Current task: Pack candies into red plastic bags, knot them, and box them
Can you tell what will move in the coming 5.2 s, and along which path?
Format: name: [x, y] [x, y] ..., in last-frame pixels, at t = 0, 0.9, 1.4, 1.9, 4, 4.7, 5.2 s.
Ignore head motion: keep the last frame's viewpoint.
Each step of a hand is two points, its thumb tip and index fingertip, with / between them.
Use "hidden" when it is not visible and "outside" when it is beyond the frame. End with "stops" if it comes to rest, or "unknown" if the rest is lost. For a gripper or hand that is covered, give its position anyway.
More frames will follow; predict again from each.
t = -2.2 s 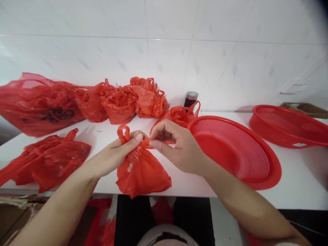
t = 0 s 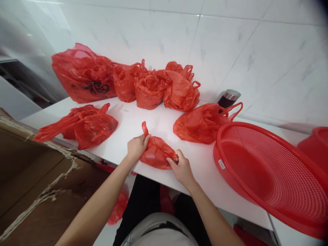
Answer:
red plastic bag: [158, 153] [160, 154] [153, 132] [106, 137] stops
red plastic colander basket: [315, 147] [315, 147] [315, 147] [315, 147] [270, 170] [292, 152] [292, 152]
red bag stuffed with spare bags: [201, 124] [201, 124] [201, 124] [201, 124] hidden [184, 138] [168, 126]
left hand: [150, 136]/[147, 143] [145, 135]/[146, 129] [145, 128]/[145, 126] [121, 122]/[116, 119] unknown
right hand: [169, 158]/[174, 160] [179, 156]/[187, 159] [186, 153]/[192, 149] [185, 155]/[187, 152] outside/[327, 216] [205, 150]/[203, 139] [253, 109]/[240, 112]

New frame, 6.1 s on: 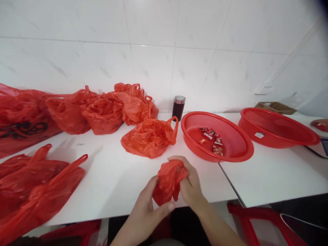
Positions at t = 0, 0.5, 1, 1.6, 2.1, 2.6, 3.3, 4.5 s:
red plastic bag: [169, 181] [161, 184] [156, 196] [159, 179] [178, 208] [173, 208] [177, 177] [175, 180]
handful of dark red and white candies: [207, 133] [207, 133] [207, 133] [207, 133] [207, 133] [206, 132] [190, 149] [169, 172]
left hand: [168, 197]/[165, 178] [136, 177]/[143, 180] [150, 188]/[150, 181] [151, 182]/[150, 173] [136, 198]/[140, 179] [140, 193]/[143, 177] [156, 178]/[149, 159] [147, 182]/[135, 166]
right hand: [177, 166]/[170, 160] [200, 150]/[196, 149] [169, 188]/[165, 181] [175, 193]/[168, 163] [208, 131]/[205, 121] [202, 139]/[200, 132] [189, 150]/[188, 147] unknown

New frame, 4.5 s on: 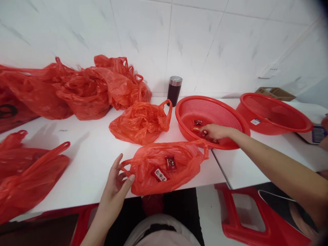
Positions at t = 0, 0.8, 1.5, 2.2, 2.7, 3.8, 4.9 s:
red plastic bag: [165, 168] [162, 170] [164, 168] [164, 168] [164, 169] [163, 170] [114, 225]
few small red wrapped candies: [197, 126] [197, 126] [197, 125] [196, 130] [175, 146] hidden hidden
left hand: [134, 171]/[123, 154] [134, 174]/[126, 159] [132, 178]/[124, 161] [134, 176]/[125, 160] [135, 177]/[127, 160] [126, 182]/[127, 180] unknown

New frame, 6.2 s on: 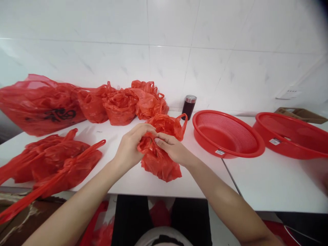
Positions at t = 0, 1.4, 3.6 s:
red plastic bag: [160, 161] [160, 160] outside
left hand: [151, 139]/[157, 136] [148, 150]/[148, 152] outside
right hand: [156, 138]/[150, 141] [173, 150]/[173, 151] unknown

